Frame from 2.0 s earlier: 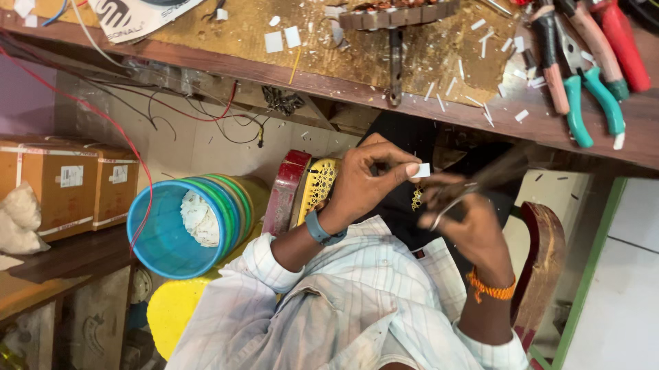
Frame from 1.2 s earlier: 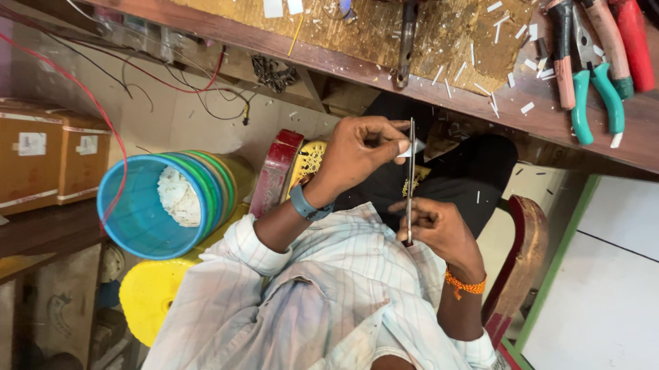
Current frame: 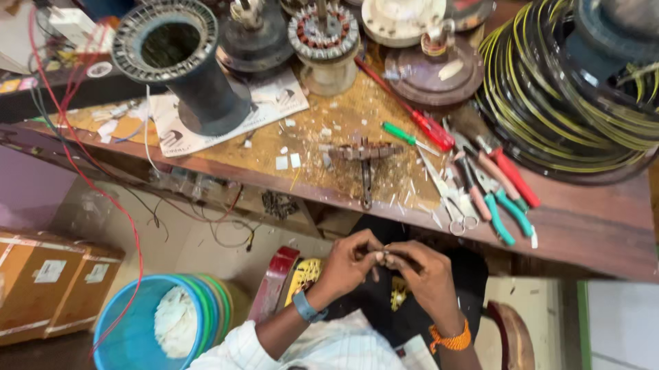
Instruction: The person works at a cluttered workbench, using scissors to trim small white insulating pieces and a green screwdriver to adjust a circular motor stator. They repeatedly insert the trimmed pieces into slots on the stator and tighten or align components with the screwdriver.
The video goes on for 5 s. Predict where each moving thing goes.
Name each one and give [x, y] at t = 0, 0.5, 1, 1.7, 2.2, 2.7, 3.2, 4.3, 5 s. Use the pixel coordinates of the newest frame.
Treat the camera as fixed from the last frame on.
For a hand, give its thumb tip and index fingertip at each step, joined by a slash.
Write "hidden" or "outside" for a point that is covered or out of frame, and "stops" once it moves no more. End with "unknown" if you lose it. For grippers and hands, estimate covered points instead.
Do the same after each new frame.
small white insulating piece: [382, 254] [385, 273] [379, 266] [382, 258] [378, 257] [380, 249] [386, 262] [405, 252] [432, 184]
circular motor stator with shaft: [364, 152] [364, 152] [364, 152] [364, 152] [364, 152] [364, 152] [364, 152] hidden [382, 150]
left hand: [383, 252]/[382, 254] [380, 271]/[381, 271] [376, 261]/[375, 258] [377, 258]/[381, 252] [372, 258]/[372, 257] [376, 245]/[377, 241] [381, 266]/[388, 252] [391, 263]/[389, 233] [380, 158]/[385, 136]
right hand: [391, 256]/[392, 246] [387, 269]/[392, 264] [383, 262]/[381, 259] [386, 259]/[389, 256] [381, 260]/[388, 255] [381, 251]/[386, 248] [390, 262]/[391, 263] [411, 251]/[412, 251] [435, 181]/[442, 178]

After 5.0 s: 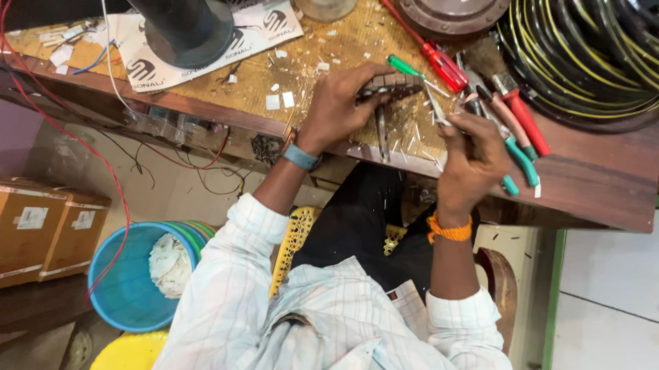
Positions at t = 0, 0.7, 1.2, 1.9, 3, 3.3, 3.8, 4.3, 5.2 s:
small white insulating piece: [443, 122] [416, 104] [398, 91] [393, 91] [395, 94] [390, 93] [382, 92] [382, 97] [383, 105]
circular motor stator with shaft: [389, 84] [380, 87] [378, 89] [368, 92] [387, 90] [385, 91] [378, 89] [378, 87] [371, 101]
left hand: [384, 96]/[391, 70] [383, 101]/[392, 69] [374, 101]/[395, 71] [376, 114]/[385, 67] [392, 105]/[385, 69] [392, 104]/[385, 69] [389, 105]/[386, 55] [385, 98]/[390, 43] [382, 117]/[376, 77]
right hand: [447, 120]/[455, 116] [414, 93]/[407, 84] [406, 89]/[406, 90] [399, 92]/[403, 85] [411, 99]/[404, 93] [414, 100]/[402, 95] [387, 94]/[384, 91] [399, 96]/[389, 86] [383, 110]/[392, 74]

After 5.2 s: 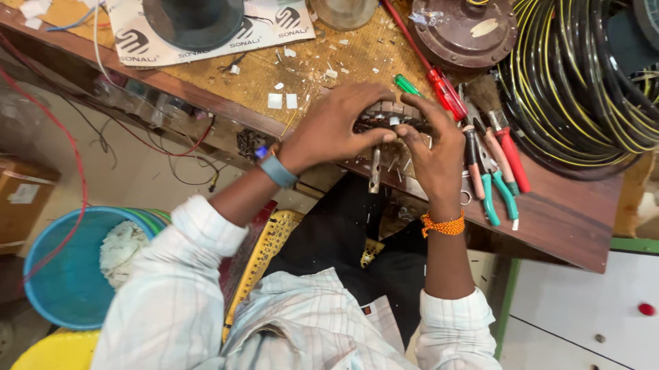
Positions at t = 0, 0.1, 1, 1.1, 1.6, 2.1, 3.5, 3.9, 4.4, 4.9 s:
small white insulating piece: [394, 121] [388, 124] [384, 137] [384, 137] [384, 141] [385, 139] [388, 137] [389, 139] hidden hidden
circular motor stator with shaft: [388, 115] [384, 118] [382, 130] [382, 130] [382, 133] [386, 132] [389, 130] stops
left hand: [393, 132]/[394, 93] [388, 135]/[381, 99] [384, 140]/[374, 116] [384, 141]/[376, 116] [384, 146]/[378, 120] [356, 150]/[383, 115] [387, 139]/[384, 113] [390, 143]/[380, 119] [385, 141]/[384, 120] [381, 140]/[393, 118]
right hand: [393, 126]/[407, 94] [392, 129]/[402, 99] [387, 136]/[395, 121] [387, 137]/[395, 122] [393, 149]/[400, 113] [391, 146]/[396, 126] [389, 144]/[396, 116] [392, 135]/[400, 119] [396, 143]/[404, 117] [396, 142]/[411, 101]

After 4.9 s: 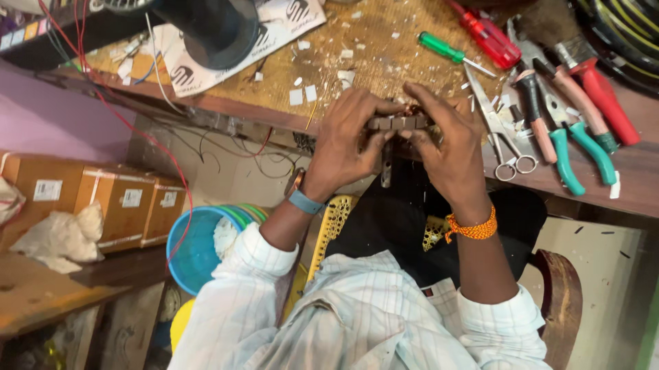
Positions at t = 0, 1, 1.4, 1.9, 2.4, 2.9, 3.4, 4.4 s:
circular motor stator with shaft: [398, 123] [394, 134] [392, 140] [392, 126] [401, 84] [409, 95] [408, 94] [403, 89]
green screwdriver: [447, 50] [447, 50] [447, 50] [447, 50] outside [521, 124] [497, 106] [503, 94]
left hand: [388, 134]/[393, 108] [390, 148]/[378, 115] [386, 148]/[373, 126] [388, 146]/[380, 120] [404, 102]/[389, 72] [411, 110]/[408, 74] [409, 109]/[408, 76] [406, 105]/[405, 72]
right hand: [407, 132]/[413, 83] [406, 135]/[422, 114] [399, 153]/[420, 126] [473, 130]/[458, 106] [481, 21]/outside [491, 122]/[604, 97] [465, 109]/[546, 80] [472, 95]/[552, 64]

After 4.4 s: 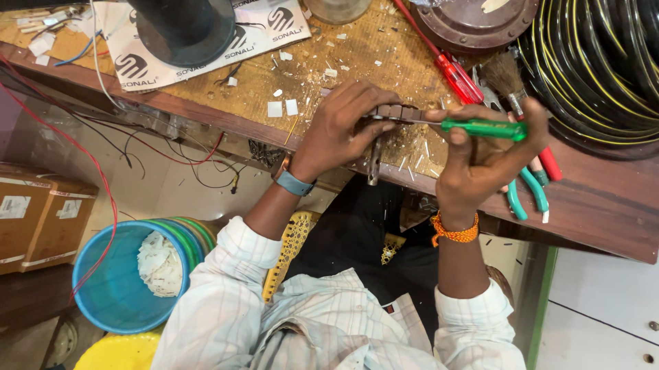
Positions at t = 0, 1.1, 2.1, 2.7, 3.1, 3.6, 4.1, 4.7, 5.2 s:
circular motor stator with shaft: [389, 113] [387, 112] [373, 100] [372, 96] [374, 99] [378, 99] [374, 101] [377, 108] [379, 111]
green screwdriver: [474, 127] [452, 126] [448, 103] [432, 105] [439, 120] [478, 103] [440, 134] [424, 97] [420, 86]
left hand: [391, 128]/[393, 98] [389, 127]/[399, 88] [377, 110]/[374, 87] [381, 104]/[373, 85] [378, 102]/[372, 79] [373, 101]/[368, 78] [373, 104]/[365, 79] [358, 109]/[372, 87] [371, 122]/[375, 87]
right hand: [457, 125]/[522, 108] [434, 124]/[476, 108] [432, 101]/[472, 72] [420, 102]/[454, 78] [427, 105]/[455, 86] [463, 92]/[509, 65] [429, 113]/[466, 94] [421, 103]/[433, 77] [396, 117]/[401, 88]

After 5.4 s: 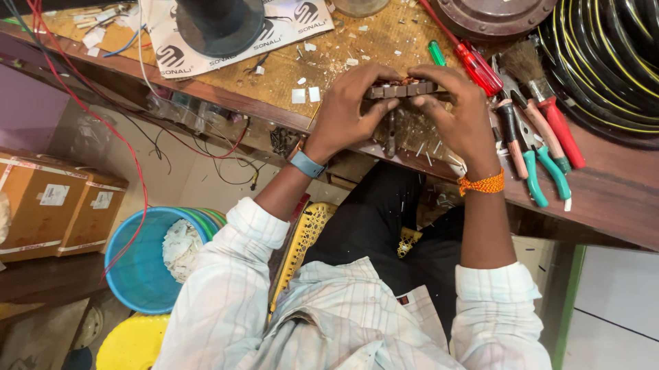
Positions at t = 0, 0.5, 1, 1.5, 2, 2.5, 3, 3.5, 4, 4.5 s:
steel scissors: [454, 162] [454, 162] [454, 162] [454, 162] [500, 144] [514, 206] [503, 187] [470, 184] [419, 219] [411, 225]
circular motor stator with shaft: [399, 89] [403, 95] [412, 100] stops
small white insulating square: [314, 94] [314, 94] [314, 94] [314, 94] [326, 141] [407, 195] [416, 210] [410, 204] [404, 198] [399, 201]
left hand: [393, 104]/[391, 77] [392, 108]/[391, 82] [335, 77]/[322, 60] [340, 151]/[326, 116] [324, 144]/[321, 133] [396, 195]/[399, 185] [408, 211]/[408, 208] [405, 212]/[410, 203] [400, 194]/[400, 191] [397, 196]/[397, 194]
right hand: [408, 101]/[413, 69] [402, 112]/[408, 81] [491, 177]/[504, 162] [491, 201]/[502, 193] [479, 204]/[497, 186] [425, 236]/[432, 212] [416, 216]/[424, 208] [410, 211]/[418, 205] [386, 288]/[375, 249] [389, 297]/[379, 268]

